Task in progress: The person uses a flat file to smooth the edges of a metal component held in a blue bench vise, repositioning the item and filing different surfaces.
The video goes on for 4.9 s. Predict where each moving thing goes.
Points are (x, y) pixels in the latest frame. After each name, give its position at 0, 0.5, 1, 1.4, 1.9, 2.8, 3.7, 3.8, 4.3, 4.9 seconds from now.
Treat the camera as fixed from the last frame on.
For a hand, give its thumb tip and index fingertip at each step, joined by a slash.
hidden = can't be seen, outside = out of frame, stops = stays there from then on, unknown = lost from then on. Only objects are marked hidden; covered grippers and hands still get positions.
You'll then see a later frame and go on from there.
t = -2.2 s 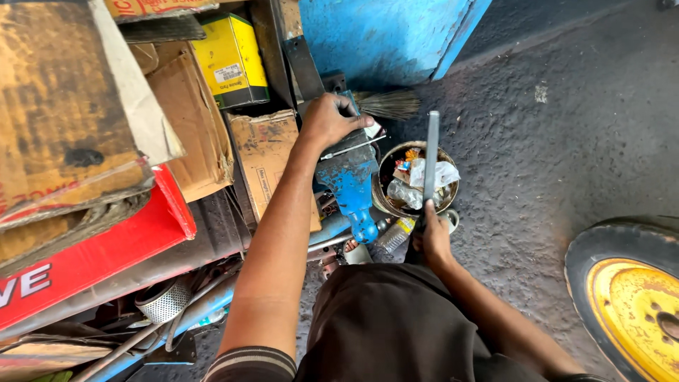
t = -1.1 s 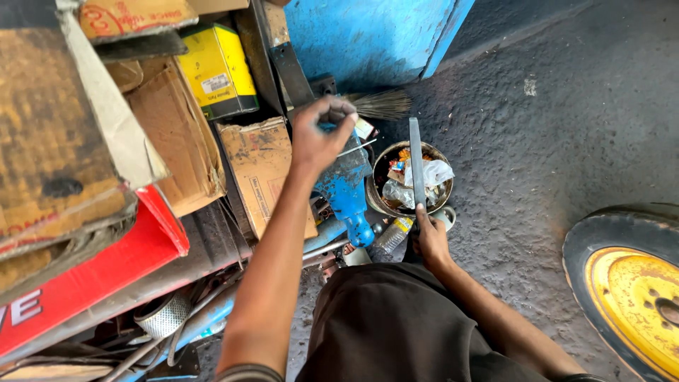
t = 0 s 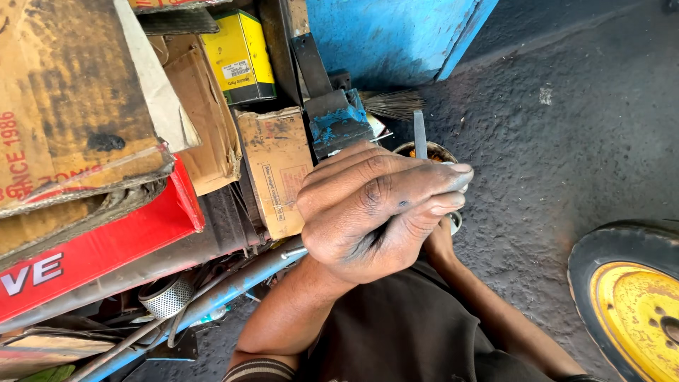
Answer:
flat metal file: (421, 149) (409, 161) (386, 140) (372, 105) (380, 137) (364, 142) (383, 124) (369, 89) (377, 126) (371, 109)
left hand: (461, 198)/(454, 168) (365, 131)/(352, 114) (363, 133)/(352, 116) (363, 132)/(353, 115) (361, 132)/(349, 118) (387, 137)/(372, 128) (363, 129)/(359, 113) stops
right hand: (423, 209)/(416, 211) (416, 203)/(413, 222) (398, 199)/(413, 161) (387, 181)/(388, 131) (406, 205)/(394, 153) (371, 216)/(371, 162) (403, 197)/(398, 145) (394, 168)/(387, 115) (402, 194)/(395, 146) (395, 182)/(389, 131)

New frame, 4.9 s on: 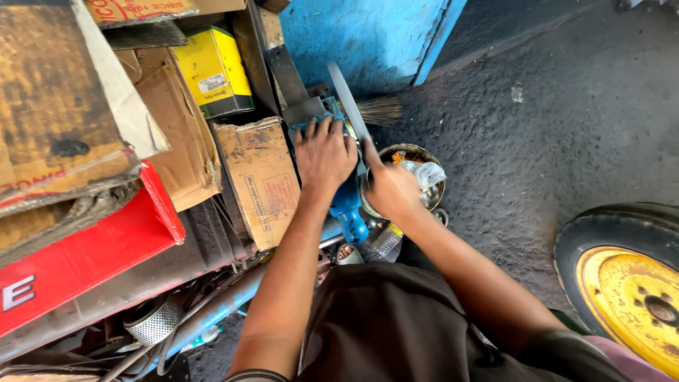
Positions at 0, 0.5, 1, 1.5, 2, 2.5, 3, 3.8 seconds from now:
flat metal file: (353, 116) (360, 133) (376, 152) (381, 161) (373, 164) (368, 152) (360, 135) (366, 154)
right hand: (381, 186)/(372, 137) (387, 193)/(378, 143) (402, 205)/(385, 157) (415, 219)/(395, 170) (407, 227)/(391, 177) (397, 220)/(387, 167) (381, 204)/(377, 155) (388, 221)/(380, 173)

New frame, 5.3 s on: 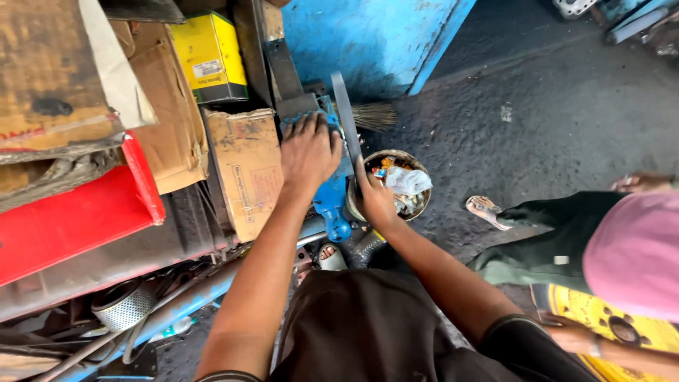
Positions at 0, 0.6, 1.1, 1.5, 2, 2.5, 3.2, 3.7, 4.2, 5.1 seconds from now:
flat metal file: (351, 132) (354, 142) (351, 118) (344, 74) (301, 84) (310, 149) (348, 83) (309, 206) (354, 205) (363, 232)
left hand: (333, 132)/(319, 116) (334, 131)/(321, 116) (335, 131)/(322, 115) (337, 131)/(324, 114) (309, 135)/(299, 138) unknown
right hand: (359, 193)/(361, 156) (362, 197)/(364, 162) (362, 186)/(364, 147) (362, 160)/(362, 120) (334, 169)/(326, 144) (334, 212)/(325, 176) (363, 171)/(362, 120) (379, 306)/(362, 263) (530, 261)/(533, 262) (564, 303)/(562, 276)

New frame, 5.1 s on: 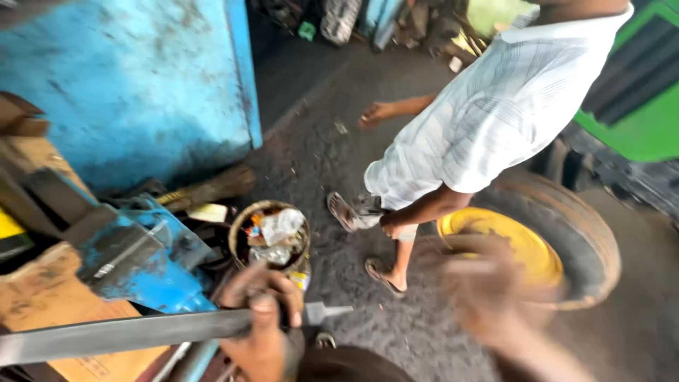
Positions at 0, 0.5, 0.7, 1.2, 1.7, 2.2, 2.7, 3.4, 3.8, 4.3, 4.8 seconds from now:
flat metal file: (149, 332) (273, 271) (278, 256) (233, 235) (172, 226) (177, 204) (188, 218) (180, 219) (186, 203) (240, 240) (259, 219)
left hand: (263, 311)/(257, 275) (300, 309)/(271, 276) (243, 312)/(212, 287) (162, 271)/(127, 267) (162, 273)/(141, 258) (165, 267)/(146, 252) (167, 267)/(148, 253) (168, 269)/(148, 256) (162, 267)/(141, 254) (141, 217)/(143, 210) (174, 208)/(172, 221)
right hand: (403, 277)/(396, 254) (316, 303)/(316, 313) (309, 293)/(313, 308) (278, 290)/(277, 295) (213, 271)/(225, 268) (219, 262)/(235, 263) (223, 259)/(235, 259) (217, 263)/(222, 253) (220, 255)/(224, 249) (267, 263)/(266, 273) (287, 242)/(290, 258)

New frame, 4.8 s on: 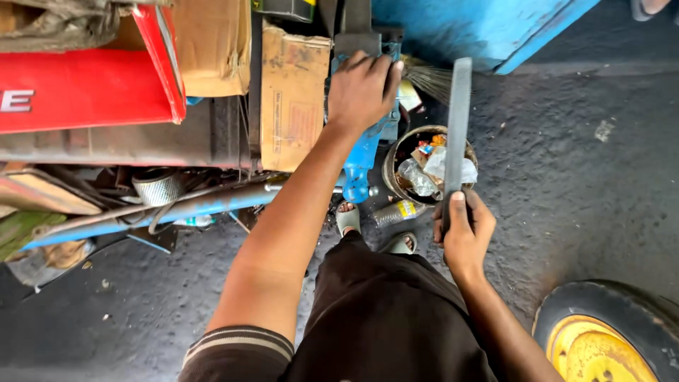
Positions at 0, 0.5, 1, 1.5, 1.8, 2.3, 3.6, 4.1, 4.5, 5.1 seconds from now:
flat metal file: (456, 146) (453, 146) (422, 143) (400, 113) (399, 75) (396, 136) (399, 153) (410, 119) (409, 40) (418, 39)
left hand: (400, 63)/(385, 72) (402, 62)/(389, 68) (394, 65)/(387, 38) (409, 80)/(391, 45) (395, 72)/(381, 53) (390, 62)/(367, 35) (374, 76)/(366, 85) (377, 75)/(368, 84) (375, 75)/(372, 78) (384, 64)/(381, 44)
right hand: (457, 193)/(443, 206) (436, 206)/(440, 191) (424, 188)/(416, 185) (400, 159)/(392, 158) (398, 120)/(386, 137) (397, 177)/(389, 199) (399, 179)/(389, 195) (403, 155)/(394, 170) (406, 108)/(397, 118) (415, 102)/(405, 128)

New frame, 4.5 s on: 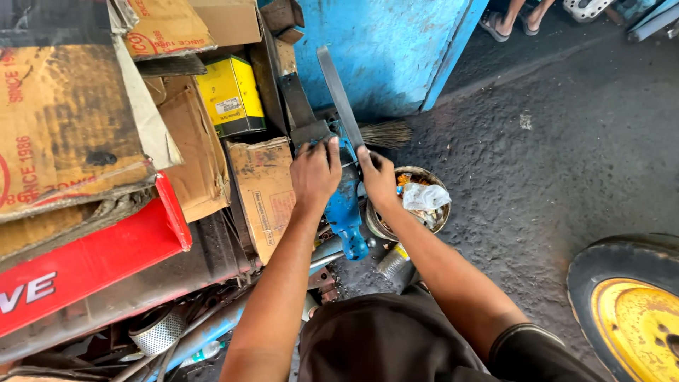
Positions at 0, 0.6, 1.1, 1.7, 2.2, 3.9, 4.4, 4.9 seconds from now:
flat metal file: (344, 108) (350, 105) (369, 162) (372, 163) (372, 158) (376, 169) (351, 124) (359, 138)
left hand: (333, 139)/(330, 142) (336, 129)/(327, 117) (358, 110)/(351, 112) (359, 110)/(350, 127) (447, 165)/(432, 133) unknown
right hand: (364, 155)/(359, 166) (369, 148)/(370, 171) (381, 202)/(386, 186) (389, 225)/(382, 186) (391, 221)/(381, 192) (399, 234)/(390, 191) (375, 191)/(362, 144) (378, 202)/(366, 157)

